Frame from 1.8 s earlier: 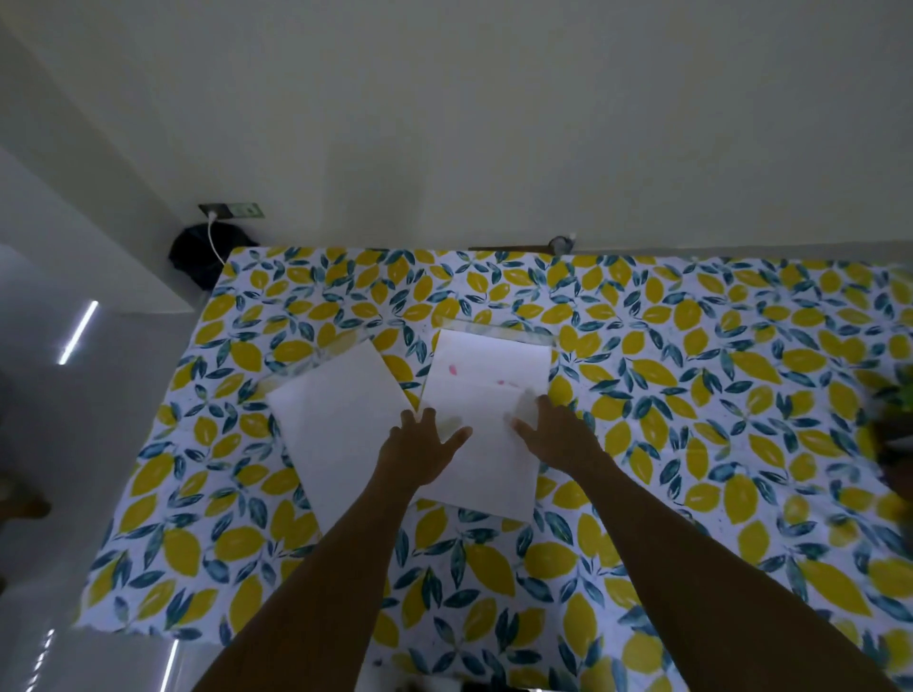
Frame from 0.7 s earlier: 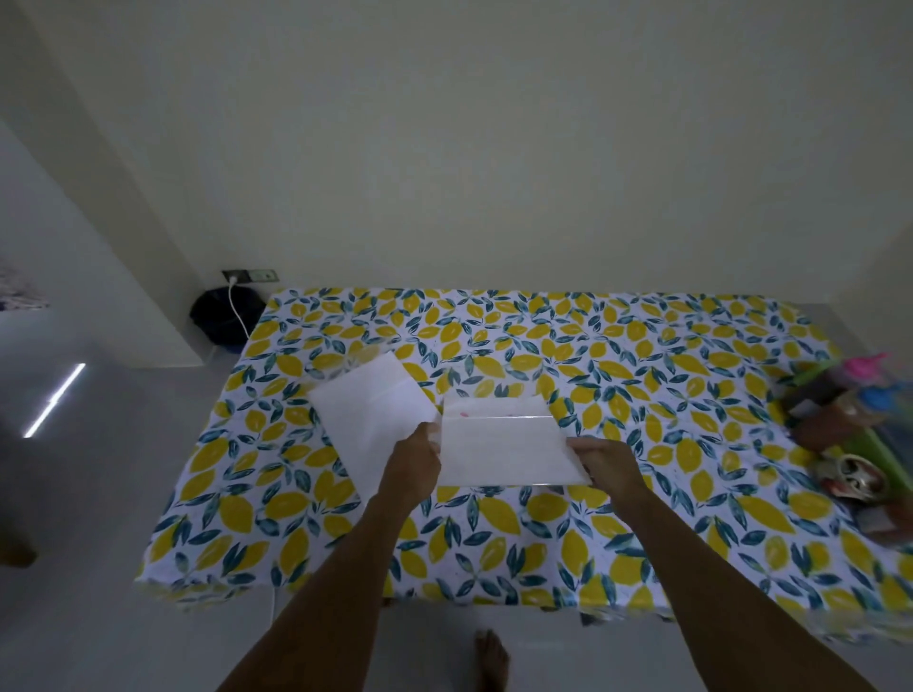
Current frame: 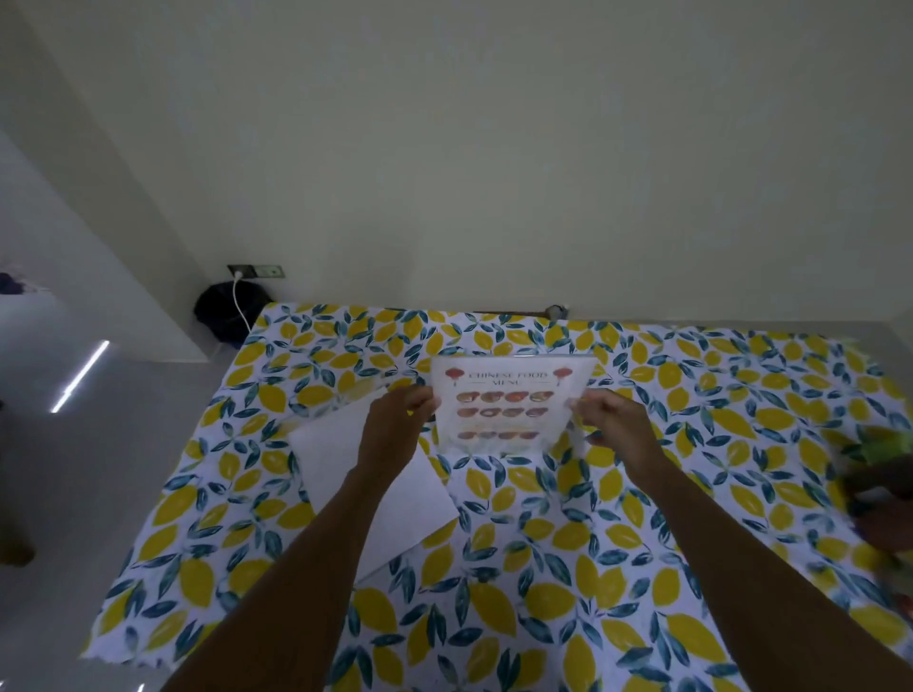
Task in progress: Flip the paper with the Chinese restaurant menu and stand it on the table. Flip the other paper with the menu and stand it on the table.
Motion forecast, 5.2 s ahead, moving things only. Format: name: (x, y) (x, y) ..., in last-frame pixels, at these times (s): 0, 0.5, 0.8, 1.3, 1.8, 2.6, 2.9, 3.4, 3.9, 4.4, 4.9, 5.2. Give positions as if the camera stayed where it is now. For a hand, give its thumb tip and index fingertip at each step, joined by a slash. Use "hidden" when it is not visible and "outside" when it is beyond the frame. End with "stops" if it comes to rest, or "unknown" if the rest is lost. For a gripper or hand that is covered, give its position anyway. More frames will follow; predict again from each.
Chinese food menu with red lanterns in a clear stand: (505, 404) (504, 379) stops
Thai food menu with dish photos in a clear stand: (374, 482) (374, 482) (374, 482) (374, 482) (374, 482) (363, 489) (341, 522) (323, 517) (336, 417) (359, 392) (368, 383) (367, 384)
left hand: (435, 399)/(432, 411) (435, 391)/(438, 394) (433, 390)/(436, 394) (394, 444)/(378, 432) (300, 513)/(288, 507) (298, 506)/(305, 492) (259, 530)/(275, 522) (231, 525)/(252, 507) (266, 427)/(257, 435) (299, 412)/(301, 398) (308, 405)/(309, 389) (310, 404)/(308, 389)
right hand: (571, 402)/(575, 403) (564, 392)/(556, 401) (561, 398)/(556, 406) (497, 452)/(521, 453) (393, 495)/(421, 486) (424, 497)/(414, 476) (399, 537)/(391, 530) (391, 555)/(376, 528) (391, 425)/(396, 433) (416, 430)/(408, 436) (428, 425)/(418, 427) (429, 424)/(417, 428)

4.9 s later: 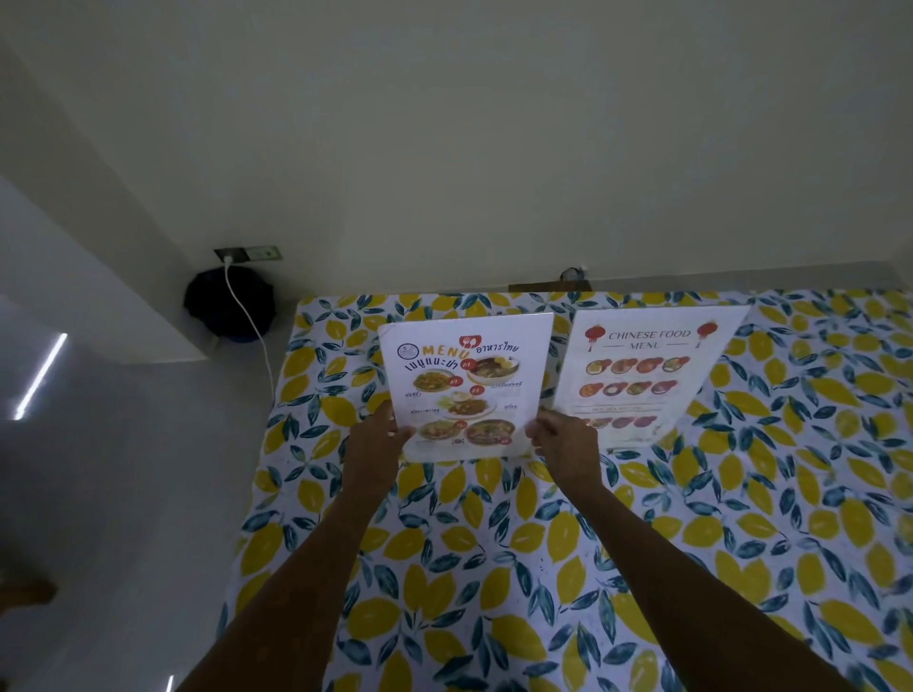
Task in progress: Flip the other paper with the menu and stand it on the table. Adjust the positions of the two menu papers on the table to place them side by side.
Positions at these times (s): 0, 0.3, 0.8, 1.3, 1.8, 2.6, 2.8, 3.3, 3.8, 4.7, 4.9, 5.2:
Chinese food menu with red lanterns in a clear stand: (632, 380) (632, 380) (632, 380) (632, 380) (632, 380) (631, 384) (658, 378) (843, 353) outside (910, 258) stops
left hand: (412, 426)/(405, 406) (414, 425)/(404, 407) (426, 430)/(399, 414) (486, 489)/(449, 439) (586, 475)/(549, 430) (582, 412)/(569, 410) (619, 408)/(599, 404) (793, 381)/(768, 372) outside outside/(898, 275) outside/(897, 275) outside/(896, 273)
right hand: (540, 431)/(529, 435) (541, 430)/(528, 436) (536, 426)/(534, 429) (592, 477)/(601, 451) (685, 476)/(694, 450) (698, 405)/(713, 410) (736, 400)/(743, 404) outside outside outside stops

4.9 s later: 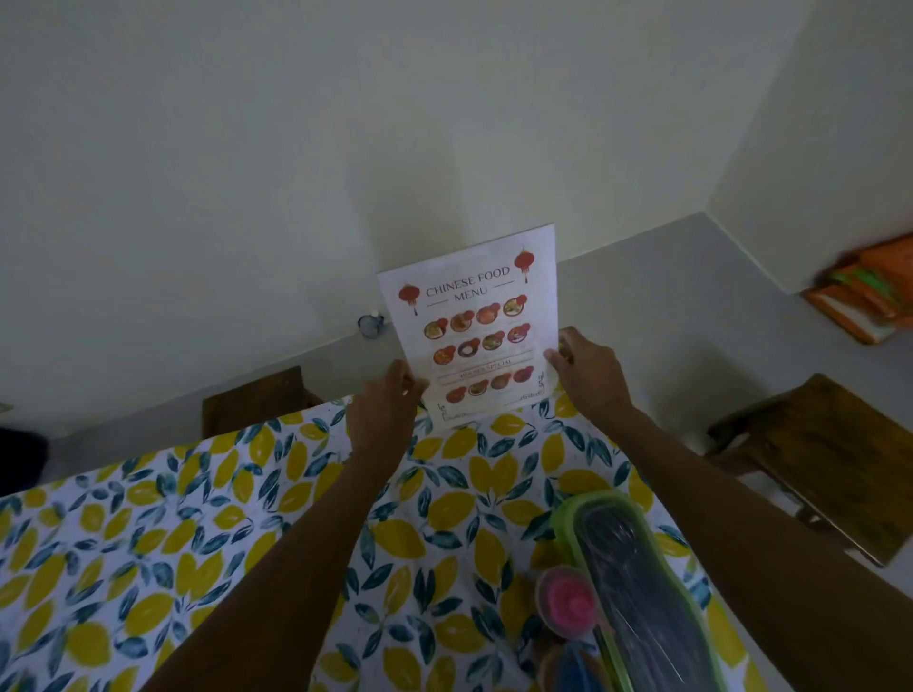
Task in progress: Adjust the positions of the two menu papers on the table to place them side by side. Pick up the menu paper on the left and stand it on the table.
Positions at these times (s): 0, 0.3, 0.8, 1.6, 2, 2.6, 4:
left hand: (423, 377)/(407, 387) (430, 385)/(411, 382) (384, 452)/(346, 419) outside outside outside outside
right hand: (550, 349)/(560, 351) (549, 350)/(559, 353) (479, 431)/(505, 390) outside outside outside outside

